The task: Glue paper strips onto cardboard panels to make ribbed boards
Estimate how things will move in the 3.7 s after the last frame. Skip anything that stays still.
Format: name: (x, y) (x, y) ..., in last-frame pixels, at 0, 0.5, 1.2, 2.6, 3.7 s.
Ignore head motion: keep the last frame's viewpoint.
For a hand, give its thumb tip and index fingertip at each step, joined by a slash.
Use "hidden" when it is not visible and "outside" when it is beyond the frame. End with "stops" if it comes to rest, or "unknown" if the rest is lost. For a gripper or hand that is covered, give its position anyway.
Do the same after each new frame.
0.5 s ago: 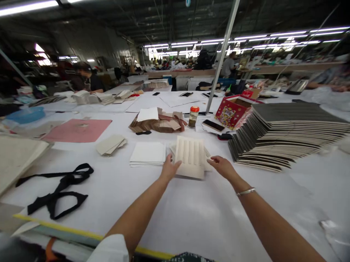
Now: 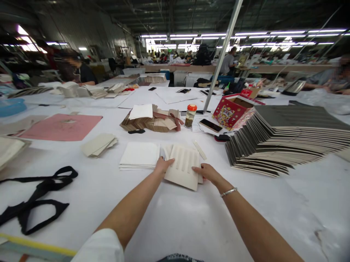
cream ribbed board: (183, 167) (166, 226) (106, 203) (169, 209) (188, 224)
stack of cream ribbed boards: (183, 164) (160, 235) (114, 211) (119, 202) (119, 202)
dark olive cover sheet: hidden hidden hidden (246, 218) outside
left hand: (177, 158)/(169, 155) (149, 230)/(146, 208) (112, 224)/(115, 191) (201, 250)/(201, 225) (191, 247)/(191, 215)
right hand: (192, 167)/(196, 170) (177, 234)/(182, 230) (156, 216)/(155, 215) (250, 201)/(255, 199) outside

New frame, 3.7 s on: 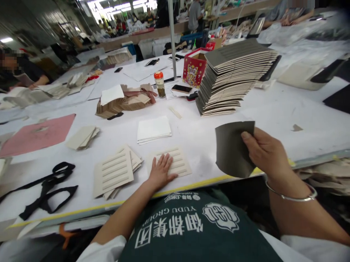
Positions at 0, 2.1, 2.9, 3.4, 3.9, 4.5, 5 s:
dark olive cover sheet: (235, 149) (173, 165) (169, 162) (168, 161) (168, 161) (169, 161) (170, 162)
left hand: (175, 176)/(172, 159) (157, 175)/(156, 168) (159, 170)/(156, 164) (160, 170)/(157, 165) (161, 168)/(157, 163) (161, 169)/(157, 163) (158, 171)/(156, 167)
right hand: (240, 138)/(237, 140) (192, 169)/(192, 169) (191, 167)/(196, 168) (192, 167)/(196, 170) stops

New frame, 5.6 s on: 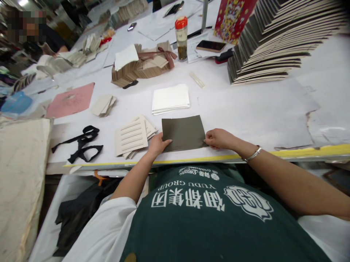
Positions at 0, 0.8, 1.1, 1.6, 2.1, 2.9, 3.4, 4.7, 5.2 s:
left hand: (171, 141)/(168, 137) (171, 141)/(166, 140) (170, 142)/(165, 130) (169, 151)/(178, 151) (177, 152)/(186, 149) (198, 151)/(204, 145) (200, 148)/(205, 144) (200, 148)/(205, 144) (203, 146)/(204, 145)
right hand: (206, 142)/(209, 145) (206, 142)/(209, 144) (205, 142)/(209, 144) (205, 142)/(209, 144) (207, 141)/(209, 144) (207, 140)/(208, 143) (206, 136)/(211, 140) (209, 138)/(208, 139) (206, 131)/(206, 131)

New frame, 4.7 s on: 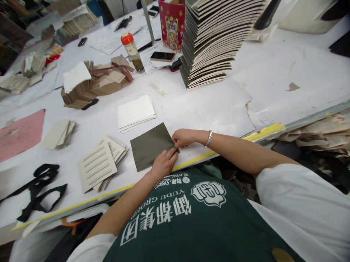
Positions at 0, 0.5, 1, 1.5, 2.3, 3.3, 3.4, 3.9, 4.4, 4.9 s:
left hand: (173, 159)/(178, 153) (175, 157)/(177, 154) (177, 151)/(176, 148) (177, 150)/(176, 149) (176, 151)/(175, 147) (169, 148)/(169, 144) (161, 153)/(164, 149) (159, 175)/(166, 166) (147, 178)/(150, 170) (153, 161)/(154, 160)
right hand: (179, 147)/(179, 148) (175, 140)/(175, 141) (172, 136)/(173, 137) (171, 136)/(172, 136) (168, 127)/(169, 128) (173, 122)/(170, 121) (179, 135)/(172, 132) (176, 165)/(169, 161) (164, 169)/(157, 167) (163, 156)/(159, 156)

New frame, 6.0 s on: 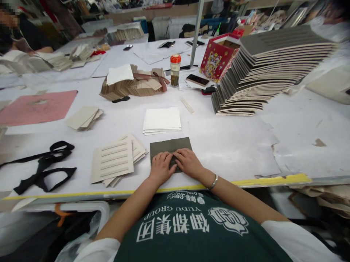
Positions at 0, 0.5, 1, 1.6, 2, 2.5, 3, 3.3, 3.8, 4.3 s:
flat cream creasing tool: (187, 106) (187, 106) (187, 106) (187, 106) (187, 106) (182, 105) (197, 113) (222, 142) (197, 133) (202, 130)
left hand: (175, 166)/(173, 156) (173, 157)/(172, 152) (171, 152)/(170, 147) (168, 154)/(164, 145) (168, 156)/(163, 145) (171, 166)/(163, 148) (176, 162)/(165, 145) (174, 158)/(168, 144) unknown
right hand: (177, 161)/(174, 155) (176, 155)/(174, 151) (175, 149)/(172, 146) (193, 150)/(187, 144) (198, 166)/(191, 160) (183, 110)/(183, 107) (196, 119)/(196, 119) (218, 134)/(211, 138) (193, 139)/(196, 144) (194, 132)/(196, 138)

